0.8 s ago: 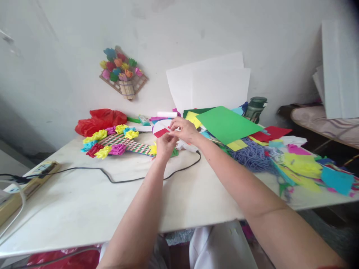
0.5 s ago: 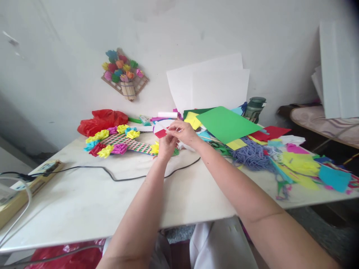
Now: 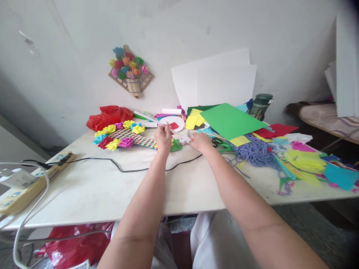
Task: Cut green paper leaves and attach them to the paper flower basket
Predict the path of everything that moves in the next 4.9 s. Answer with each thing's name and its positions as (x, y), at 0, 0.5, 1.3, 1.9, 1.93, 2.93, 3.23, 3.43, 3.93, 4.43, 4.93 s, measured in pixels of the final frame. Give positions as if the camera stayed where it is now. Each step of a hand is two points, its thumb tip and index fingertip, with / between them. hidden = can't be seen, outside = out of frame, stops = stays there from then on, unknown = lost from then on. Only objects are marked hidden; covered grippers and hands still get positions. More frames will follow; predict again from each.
white hot glue gun: (186, 138) (190, 136) (191, 132) (191, 132) (191, 132) (190, 130) (194, 127) (197, 124) stops
long translucent glue stick: (151, 119) (151, 124) (165, 130) (169, 132) (169, 132) (207, 138) (217, 140) (234, 138) (233, 131) (228, 134) (227, 134)
left hand: (168, 123)/(168, 130) (169, 124)/(170, 129) (182, 127)/(182, 129) (183, 129)/(183, 130) (183, 130)/(183, 130) (189, 135)/(191, 132) (191, 135)/(190, 127) (182, 132)/(181, 125) (159, 131)/(160, 128) (164, 137)/(168, 134) (164, 153)/(168, 150)
right hand: (191, 141)/(193, 136) (193, 141)/(194, 138) (192, 137)/(194, 135) (192, 138)/(194, 136) (192, 138)/(194, 136) (192, 135)/(192, 134) (190, 132)/(190, 132) (192, 132)/(192, 130) (194, 131)/(192, 132) stops

